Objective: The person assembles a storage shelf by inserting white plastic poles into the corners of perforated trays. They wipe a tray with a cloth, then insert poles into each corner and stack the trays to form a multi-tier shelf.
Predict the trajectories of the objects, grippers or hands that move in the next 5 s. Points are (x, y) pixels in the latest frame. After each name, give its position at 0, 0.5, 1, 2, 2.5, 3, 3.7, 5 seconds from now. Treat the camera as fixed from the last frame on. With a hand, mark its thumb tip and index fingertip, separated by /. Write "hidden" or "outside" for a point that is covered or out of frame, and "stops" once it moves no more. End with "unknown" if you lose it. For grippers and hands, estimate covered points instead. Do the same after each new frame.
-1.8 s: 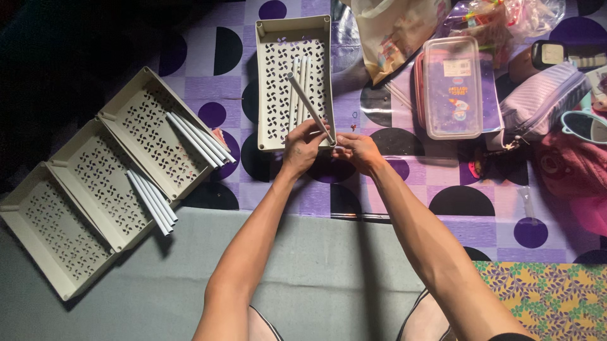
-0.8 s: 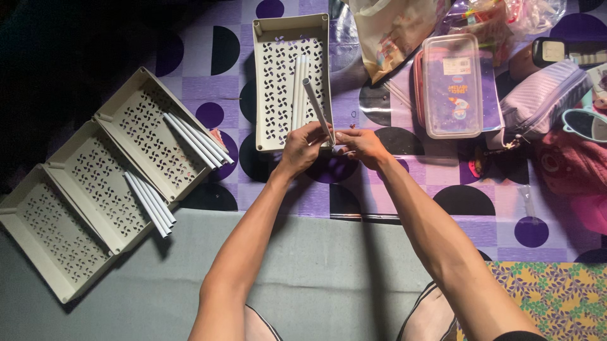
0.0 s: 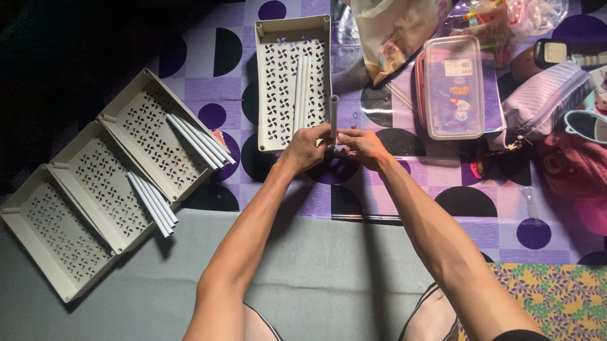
white plastic pole: (334, 121) (319, 112) (322, 117) (328, 122) (334, 125) (330, 124) (334, 120) hidden
left hand: (329, 140)/(337, 130) (328, 118)/(330, 107) (330, 120)/(331, 116) (335, 127)/(335, 123) (341, 134)/(339, 125) (339, 131)/(339, 126) (328, 94)/(329, 124) (341, 98)/(339, 124)

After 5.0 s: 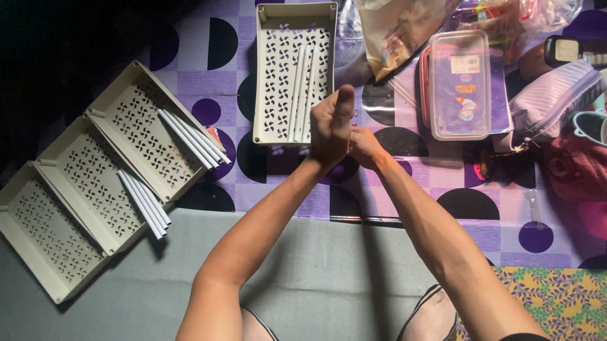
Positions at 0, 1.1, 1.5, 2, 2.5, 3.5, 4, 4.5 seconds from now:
left hand: (347, 95)/(343, 121) (349, 91)/(340, 123) (345, 97)/(342, 123) (340, 102)/(345, 121) (347, 99)/(338, 125) (344, 106)/(344, 128) (341, 103)/(340, 127) (334, 106)/(329, 134)
right hand: (341, 131)/(335, 134) (338, 134)/(336, 137) (337, 135)/(337, 142) (336, 131)/(334, 138) (335, 135)/(334, 141) (334, 138)/(333, 143) (336, 136)/(331, 138) (336, 143)/(333, 144)

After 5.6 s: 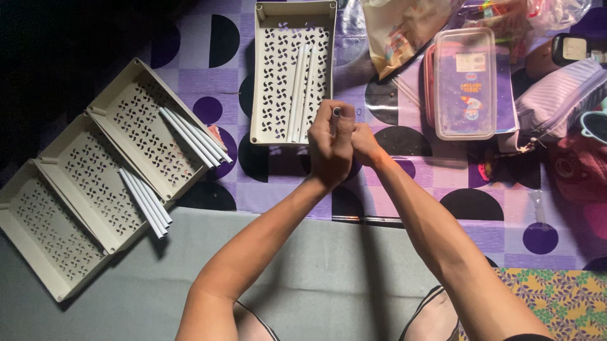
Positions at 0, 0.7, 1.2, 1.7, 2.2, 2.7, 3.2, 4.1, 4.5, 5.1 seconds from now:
beige perforated tray: (294, 74) (292, 76) (289, 89) (316, 95) (322, 90) (319, 91) (319, 83) (309, 92) (308, 92) (298, 85)
white plastic pole: (337, 116) hidden hidden hidden (258, 146) (239, 133) (224, 119) (187, 86) stops
white plastic pole: hidden hidden hidden hidden hidden hidden hidden (294, 100) (291, 97) (352, 80)
left hand: (346, 110)/(349, 121) (338, 99)/(338, 129) (312, 131)/(309, 156) (295, 156)/(282, 176) (250, 117)/(248, 144) (211, 95)/(229, 122) (279, 99)/(271, 104) (322, 113)/(324, 106) (311, 111)/(316, 107) (358, 81)/(359, 62)
right hand: (337, 132)/(335, 139) (339, 135)/(335, 138) (336, 109)/(334, 117) (352, 100)/(352, 105) (360, 106)/(357, 113) (384, 106)/(374, 118) (393, 104)/(391, 113) (391, 112)/(385, 125) (388, 113)/(381, 120) (372, 114)/(362, 116)

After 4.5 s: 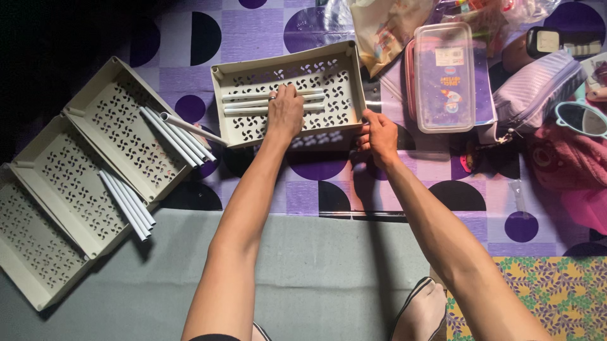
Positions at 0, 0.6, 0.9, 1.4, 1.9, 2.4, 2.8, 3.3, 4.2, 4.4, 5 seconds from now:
beige perforated tray: (289, 94) (279, 87) (275, 79) (274, 76) (273, 77) (275, 78) (277, 79) (277, 79) (276, 80) (277, 79) (269, 77)
white plastic pole: (273, 99) (329, 80) (326, 83) (328, 88) (342, 96) (345, 97) (345, 100) (358, 110) (345, 110) (336, 105) (339, 111)
left hand: (294, 112)/(299, 108) (335, 80)/(335, 61) (332, 85)/(331, 66) (333, 96)/(333, 84) (344, 104)/(346, 90) (345, 103)/(351, 90) (347, 105)/(352, 97) (352, 112)/(353, 97) (349, 110)/(349, 101) (342, 109)/(343, 98) (339, 115)/(341, 101)
right hand: (368, 112)/(363, 119) (353, 113)/(344, 115) (348, 114)/(342, 118) (354, 103)/(346, 110) (348, 101)/(341, 105) (346, 102)/(339, 101) (349, 104)/(342, 104) (349, 107)/(342, 106) (347, 107)/(341, 107) (348, 104)/(341, 107) (338, 99)/(332, 103)

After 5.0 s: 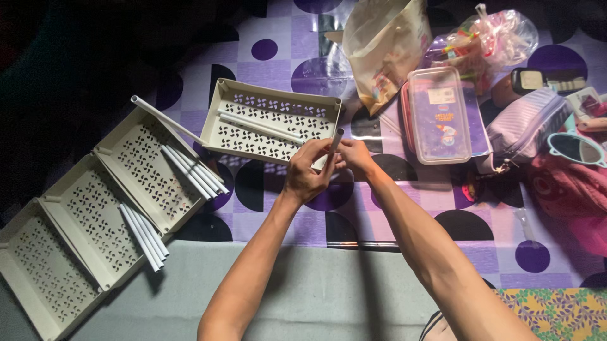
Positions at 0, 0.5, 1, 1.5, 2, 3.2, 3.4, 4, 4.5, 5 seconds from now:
beige perforated tray: (271, 124) (270, 119) (271, 116) (274, 110) (276, 109) (288, 94) stops
white plastic pole: (333, 152) (309, 130) (323, 137) (321, 142) (309, 144) (301, 137) (297, 137) (305, 136) stops
left hand: (333, 155)/(334, 143) (322, 134)/(324, 145) (330, 138)/(330, 141) (337, 133)/(337, 154) (323, 132)/(330, 148) (318, 122)/(315, 148) (317, 126)/(321, 133) (316, 126)/(318, 150) (315, 149)/(305, 142) (311, 151)/(309, 142)

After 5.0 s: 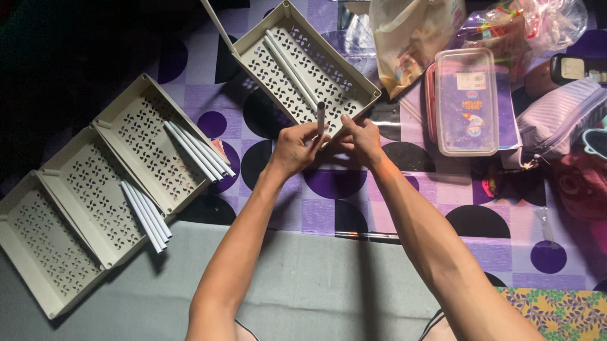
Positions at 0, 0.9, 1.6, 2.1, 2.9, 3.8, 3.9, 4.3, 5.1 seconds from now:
beige perforated tray: (305, 74) (306, 74) (305, 81) (309, 80) (299, 91) (294, 92) (295, 93) (292, 91) (290, 91)
white plastic pole: (321, 123) (322, 124) (298, 134) (286, 132) (234, 136) stops
white plastic pole: (289, 75) (289, 75) (289, 75) (289, 75) (296, 85) (295, 86) (289, 87) (284, 83) (311, 115)
left hand: (329, 136)/(326, 126) (330, 137)/(323, 135) (308, 146)/(306, 141) (302, 149)/(290, 144) (293, 121)/(290, 116) (289, 130)/(288, 128) (291, 130)/(290, 128) (310, 131)/(305, 122) (326, 145)/(327, 138)
right hand: (345, 115)/(346, 120) (346, 116)/(348, 121) (354, 114)/(370, 103) (358, 121)/(363, 110) (338, 128)/(338, 130) (333, 131)/(333, 132) (333, 131)/(332, 132) (333, 128)/(331, 132) (340, 129)/(333, 133)

